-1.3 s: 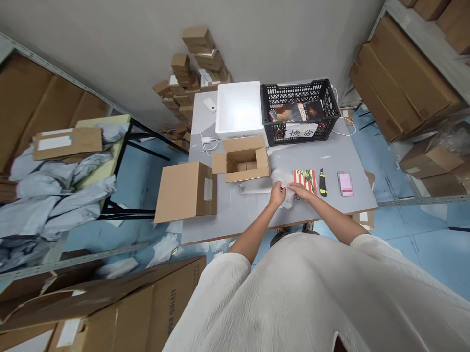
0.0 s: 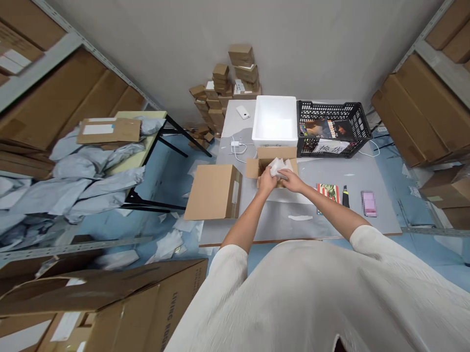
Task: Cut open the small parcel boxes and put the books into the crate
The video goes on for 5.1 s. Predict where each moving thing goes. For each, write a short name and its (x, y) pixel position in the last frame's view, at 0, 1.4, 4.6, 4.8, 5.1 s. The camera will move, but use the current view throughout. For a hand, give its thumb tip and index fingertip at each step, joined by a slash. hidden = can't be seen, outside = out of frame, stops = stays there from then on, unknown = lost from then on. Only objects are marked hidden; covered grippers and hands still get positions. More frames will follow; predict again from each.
books with American flag cover: (328, 195) (330, 198) (320, 203) (320, 205) (326, 200)
left hand: (275, 176)/(273, 168) (320, 193)/(324, 191) (316, 219)/(315, 211) (315, 219)/(314, 210) (323, 214)/(321, 206)
right hand: (280, 180)/(275, 170) (335, 199)/(331, 196) (327, 209)/(325, 209) (326, 210)/(325, 211) (333, 204)/(331, 204)

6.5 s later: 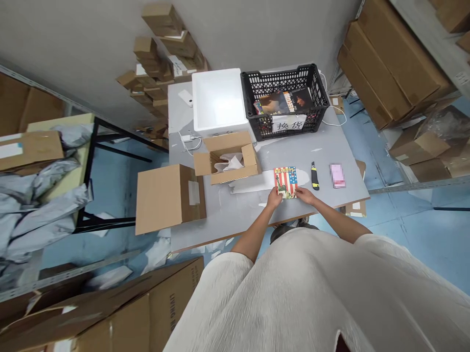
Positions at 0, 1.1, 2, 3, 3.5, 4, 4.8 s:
books with American flag cover: (286, 182) (286, 183) (286, 181) (286, 184) (290, 184) (293, 171) (287, 128)
left hand: (282, 195)/(279, 187) (289, 200)/(285, 191) (285, 187)/(274, 181) (285, 195)/(280, 190) (289, 198)/(284, 193) (286, 188)/(282, 184) (279, 144)/(277, 139)

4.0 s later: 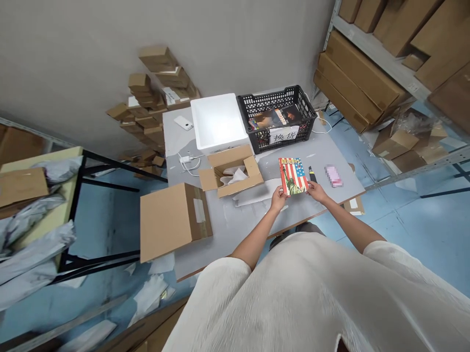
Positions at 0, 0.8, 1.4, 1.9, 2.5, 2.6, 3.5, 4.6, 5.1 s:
books with American flag cover: (293, 176) (282, 137) (274, 121) (268, 118) stops
small open cardboard box: (233, 173) (233, 173) (233, 173) (233, 173) (233, 173) (236, 174) (242, 172) (281, 156) (335, 155)
left hand: (290, 191)/(286, 188) (278, 152)/(275, 148) (273, 136)/(269, 138) (273, 148)/(270, 148) (242, 173)/(239, 169) (224, 184)/(214, 178) (224, 183)/(222, 184) (262, 174)/(264, 173) (320, 161)/(323, 158)
right hand: (305, 189)/(304, 183) (295, 148)/(297, 146) (285, 131)/(288, 128) (285, 146)/(285, 144) (270, 172)/(270, 169) (269, 178)/(267, 173) (260, 178)/(260, 169) (304, 169)/(304, 166) (361, 171)/(361, 169)

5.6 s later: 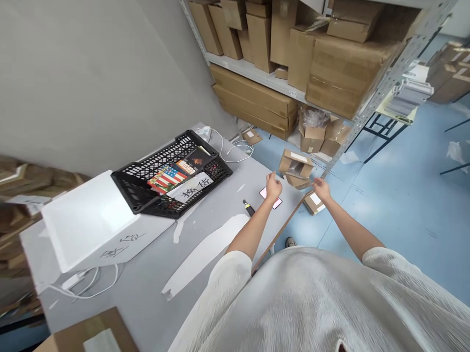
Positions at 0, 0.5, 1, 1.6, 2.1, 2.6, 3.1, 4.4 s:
taped cardboard parcel with white labels: (87, 334) (87, 334) (87, 334) (87, 334) outside outside outside (199, 242)
left hand: (277, 182)/(276, 170) (261, 195)/(261, 184) (247, 214)/(246, 203) (201, 258)/(198, 248) outside outside outside (206, 268)/(186, 270)
right hand: (310, 182)/(311, 178) (295, 190)/(294, 189) (276, 202)/(275, 201) (230, 236)/(229, 234) (159, 321)/(157, 321) outside outside/(110, 351) (224, 246)/(217, 232)

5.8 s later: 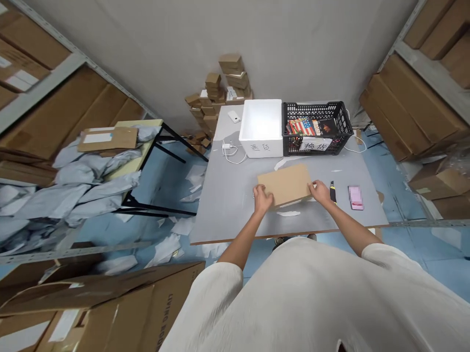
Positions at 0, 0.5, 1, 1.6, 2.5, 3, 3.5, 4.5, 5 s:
taped cardboard parcel with white labels: (285, 185) (286, 189) (288, 187) (293, 188) (293, 192) (295, 184) (295, 191) (297, 182) (295, 185)
right hand: (310, 184)/(312, 184) (307, 191)/(313, 178) (309, 185)/(316, 172) (320, 180)/(318, 183) (315, 190)/(315, 186) (317, 183)/(320, 179) (316, 191)/(320, 193) (321, 178)/(326, 171) (319, 189)/(320, 185)

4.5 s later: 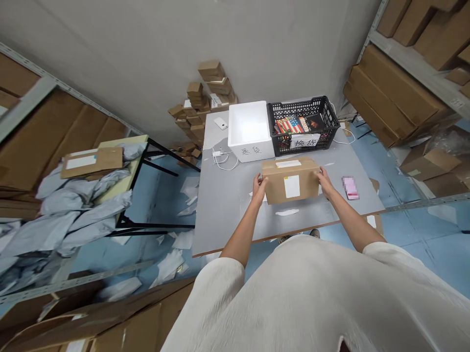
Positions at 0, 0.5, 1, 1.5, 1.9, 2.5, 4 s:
taped cardboard parcel with white labels: (291, 180) (289, 183) (290, 183) (286, 184) (268, 185) (247, 188) (295, 178)
left hand: (266, 178)/(259, 173) (270, 193)/(265, 190) (275, 195)/(274, 186) (293, 191)/(288, 183) (281, 187)/(276, 179) (230, 197)/(229, 187) (301, 187)/(305, 181)
right hand: (314, 173)/(318, 166) (313, 184)/(314, 180) (312, 185)/(312, 180) (308, 185)/(308, 178) (285, 184)/(282, 176) (257, 194)/(261, 183) (320, 177)/(313, 175)

